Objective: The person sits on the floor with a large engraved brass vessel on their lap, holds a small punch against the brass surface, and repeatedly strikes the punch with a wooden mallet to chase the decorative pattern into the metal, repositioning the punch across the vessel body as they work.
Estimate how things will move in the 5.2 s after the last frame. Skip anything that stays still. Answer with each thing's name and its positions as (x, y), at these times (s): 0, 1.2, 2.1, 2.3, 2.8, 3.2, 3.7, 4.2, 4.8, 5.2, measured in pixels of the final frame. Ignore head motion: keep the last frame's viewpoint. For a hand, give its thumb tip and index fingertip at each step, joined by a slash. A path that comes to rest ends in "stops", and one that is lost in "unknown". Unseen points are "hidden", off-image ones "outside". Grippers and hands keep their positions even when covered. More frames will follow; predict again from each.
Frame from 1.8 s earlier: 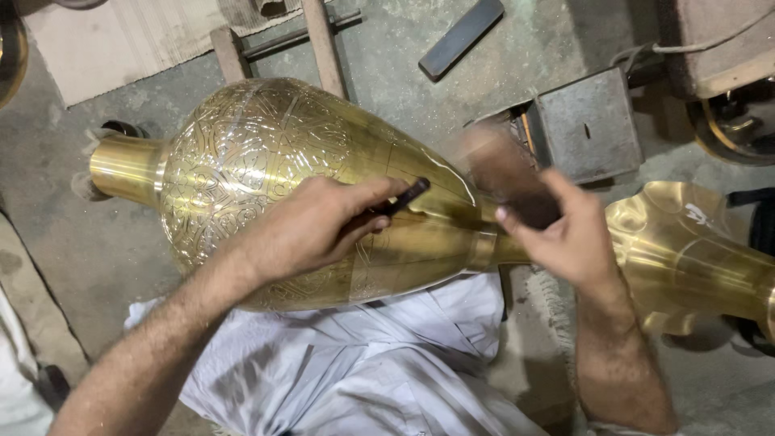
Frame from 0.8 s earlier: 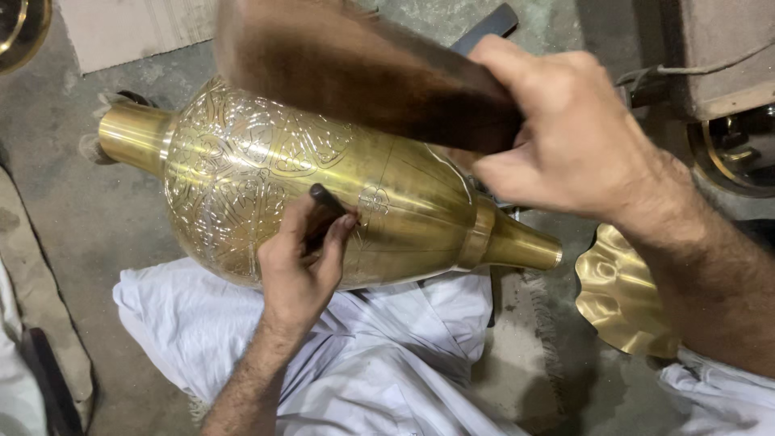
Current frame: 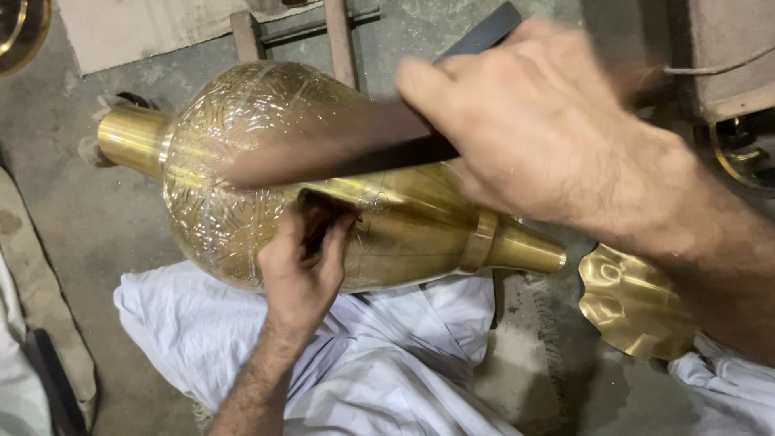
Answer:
small dark metal punch: (322, 201) (414, 199) (413, 195) (390, 173) (391, 176) (372, 178) (367, 183) (355, 196) (329, 221) (329, 217)
flat wooden mallet stick: (351, 145) (541, 168) (480, 235) (457, 219) (532, 91) (486, 72) (431, 82) (411, 78) (377, 162) (307, 172)
left hand: (341, 220)/(322, 203) (389, 222)/(412, 195) (389, 213)/(424, 199) (385, 205)/(393, 165) (386, 205)/(392, 167) (370, 208)/(371, 174) (366, 214)/(361, 173) (362, 218)/(352, 180) (351, 228)/(322, 212) (349, 228)/(327, 207)
right hand: (470, 127)/(448, 98) (507, 249)/(538, 185) (459, 292)/(474, 260) (486, 262)/(498, 235) (484, 169)/(505, 144) (496, 158)/(515, 129) (478, 171)/(488, 128) (475, 158)/(486, 128) (472, 147)/(475, 125) (482, 167)/(448, 135)

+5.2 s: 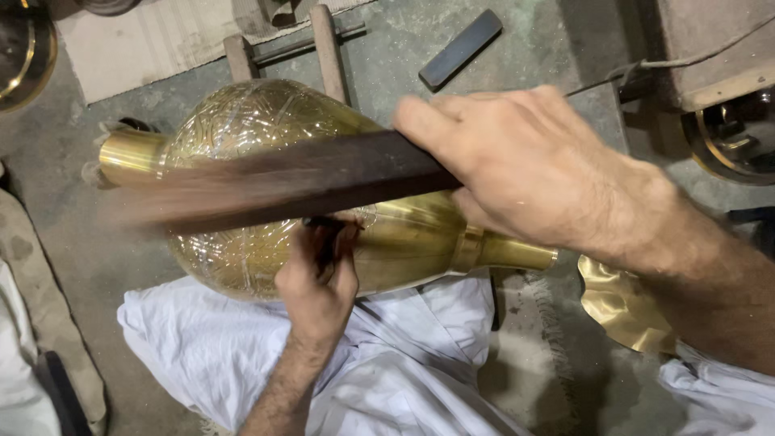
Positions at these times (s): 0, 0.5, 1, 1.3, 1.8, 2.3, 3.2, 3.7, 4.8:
small dark metal punch: (325, 226) (364, 198) (414, 205) (426, 226) (438, 243) (438, 215) (396, 198) (358, 209) (354, 207)
flat wooden mallet stick: (297, 182) (387, 152) (531, 161) (478, 234) (505, 265) (546, 220) (477, 177) (404, 170) (342, 161)
left hand: (344, 236)/(321, 216) (372, 215)/(365, 189) (389, 224)/(416, 198) (401, 235)/(433, 220) (397, 240)/(441, 237) (416, 234)/(445, 210) (388, 224)/(396, 194) (362, 227)/(355, 197) (360, 229)/(346, 200)
right hand: (466, 168)/(431, 139) (478, 169)/(470, 140) (477, 218)/(491, 217) (466, 275)/(485, 263) (460, 288)/(472, 284) (496, 265)/(509, 260) (520, 230)/(524, 192) (518, 185)/(491, 143) (459, 162)/(436, 139)

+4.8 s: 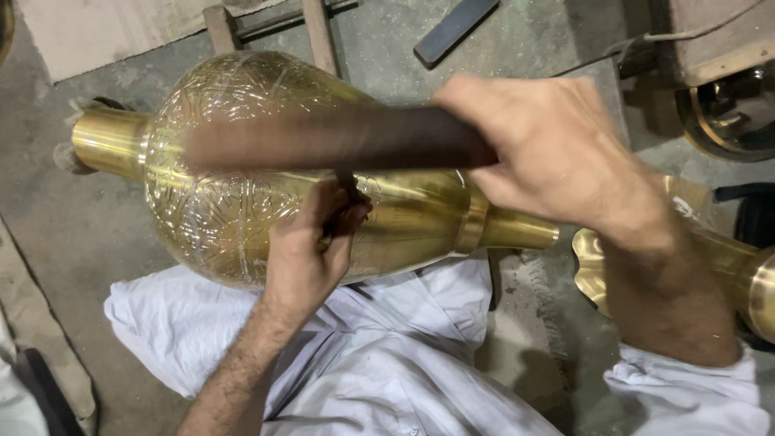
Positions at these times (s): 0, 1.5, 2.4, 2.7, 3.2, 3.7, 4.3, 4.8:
small dark metal punch: (350, 190) (414, 196) (410, 202) (408, 202) (376, 161) (408, 186) (400, 184) (368, 184)
flat wooden mallet stick: (339, 140) (484, 181) (547, 183) (456, 196) (503, 181) (496, 180) (551, 145) (416, 150)
left hand: (356, 213)/(342, 183) (392, 217)/(412, 191) (388, 221)/(412, 190) (386, 222)/(407, 201) (370, 199)/(383, 154) (383, 210)/(408, 177) (383, 206)/(404, 173) (363, 210)/(364, 183)
right hand: (461, 140)/(438, 115) (476, 231)/(497, 210) (484, 221)/(499, 217) (468, 237)/(488, 211) (468, 240)/(485, 218) (477, 237)/(496, 204) (478, 219)/(498, 199) (481, 188)/(479, 152)

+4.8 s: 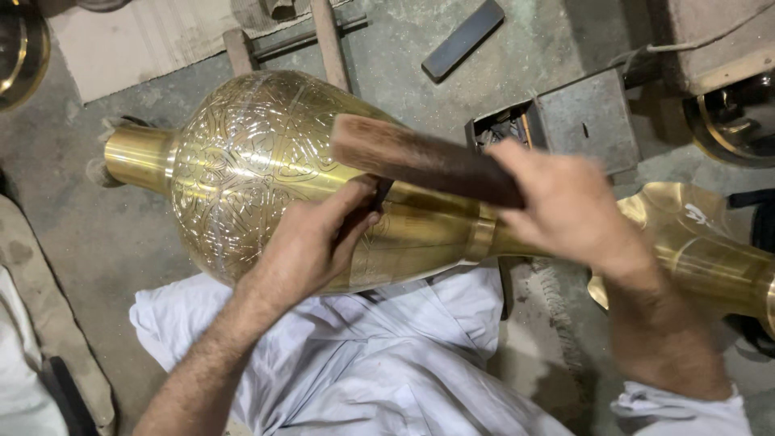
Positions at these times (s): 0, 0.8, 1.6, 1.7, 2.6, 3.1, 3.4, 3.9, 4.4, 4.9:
small dark metal punch: (380, 194) (358, 202) (361, 225) (361, 212) (380, 181) (389, 186) (386, 184) (401, 191) (402, 201) (395, 184)
flat wooden mallet stick: (426, 161) (386, 120) (359, 187) (351, 137) (445, 150) (459, 102) (496, 97) (541, 103) (502, 161) (514, 95)
left hand: (376, 219)/(377, 193) (358, 227)/(349, 192) (363, 235)/(362, 212) (362, 236)/(357, 205) (378, 213)/(376, 175) (380, 217)/(386, 181) (380, 217)/(386, 175) (388, 219)/(401, 181) (388, 224)/(404, 190) (389, 211)/(395, 174)
right hand: (491, 196)/(488, 162) (472, 160)/(468, 124) (444, 175)/(434, 150) (453, 178)/(439, 143) (490, 192)/(495, 160) (467, 183)/(485, 144) (481, 169)/(499, 131) (480, 183)/(492, 180) (489, 204)/(507, 170) (491, 182)/(505, 133)

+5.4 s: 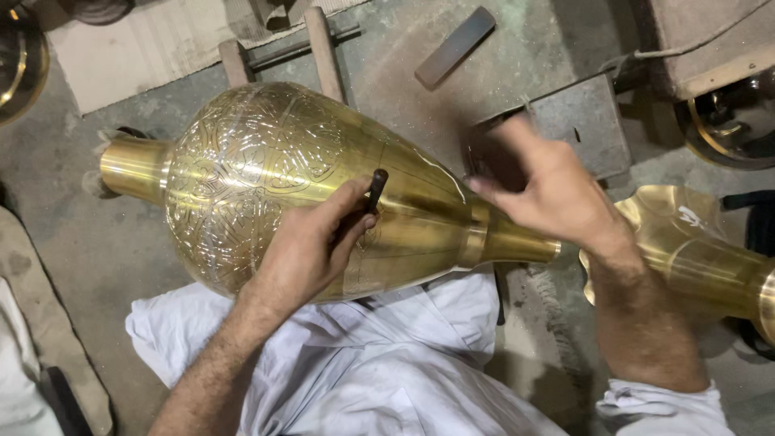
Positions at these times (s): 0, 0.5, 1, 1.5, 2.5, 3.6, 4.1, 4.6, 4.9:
large engraved brass vase: (305, 194) (305, 194) (305, 194) (307, 195) (310, 200) (307, 173) (304, 176) stops
small dark metal punch: (374, 191) (364, 203) (168, 206) (106, 232) hidden hidden hidden hidden (157, 195)
flat wooden mallet stick: (458, 121) (415, 164) (591, 139) (590, 215) (585, 242) (563, 239) (583, 237) (579, 226) (585, 221)
left hand: (372, 222)/(373, 185) (366, 227)/(358, 196) (205, 212)/(166, 191) (64, 198)/(89, 204) (81, 149)/(121, 105) (78, 99)/(132, 99) (112, 118)/(159, 107) (98, 151)/(124, 115) (102, 171)/(144, 155)
right hand: (477, 181)/(482, 139) (491, 188)/(474, 155) (556, 195)/(575, 171) (559, 210)/(552, 199) (554, 225)/(542, 216) (539, 223)/(530, 210) (554, 216)/(542, 214) (551, 217)/(543, 207) (544, 212)/(549, 203)

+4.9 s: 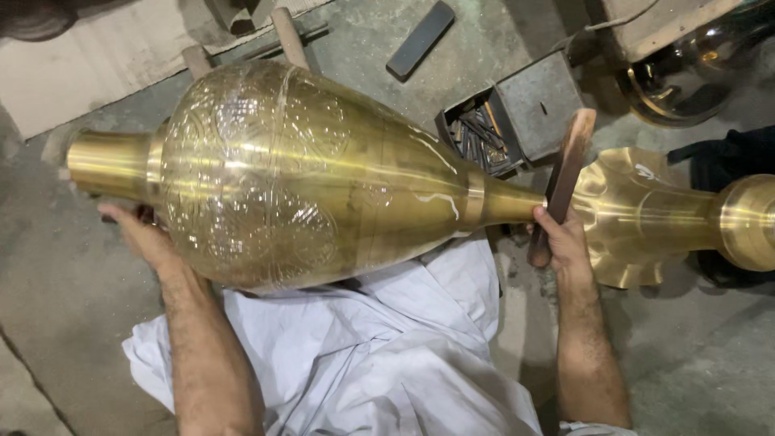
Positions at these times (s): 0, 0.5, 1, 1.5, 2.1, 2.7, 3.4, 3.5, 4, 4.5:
small dark metal punch: (127, 217) (156, 225) (383, 145) (405, 168) (415, 172) (416, 175) (406, 169) (405, 170) (393, 165) (382, 158)
flat wooden mallet stick: (563, 185) (573, 160) (486, 215) (465, 211) (549, 135) (544, 130) (522, 118) (454, 152) (479, 126) (480, 89)
left hand: (64, 194)/(106, 177) (184, 232)/(173, 210) (378, 183)/(387, 140) (386, 197)/(399, 173) (391, 199)/(416, 170) (390, 199)/(421, 165) (385, 195)/(406, 163) (385, 196)/(405, 167) (382, 190)/(394, 156) (373, 190)/(380, 156)
right hand: (526, 182)/(527, 175) (524, 190)/(554, 177) (465, 258)/(473, 235) (483, 249)/(501, 224) (499, 207)/(515, 191) (478, 208)/(496, 197) (466, 196)/(483, 161) (464, 196)/(475, 160) (462, 179)/(480, 153) (465, 174)/(480, 140)

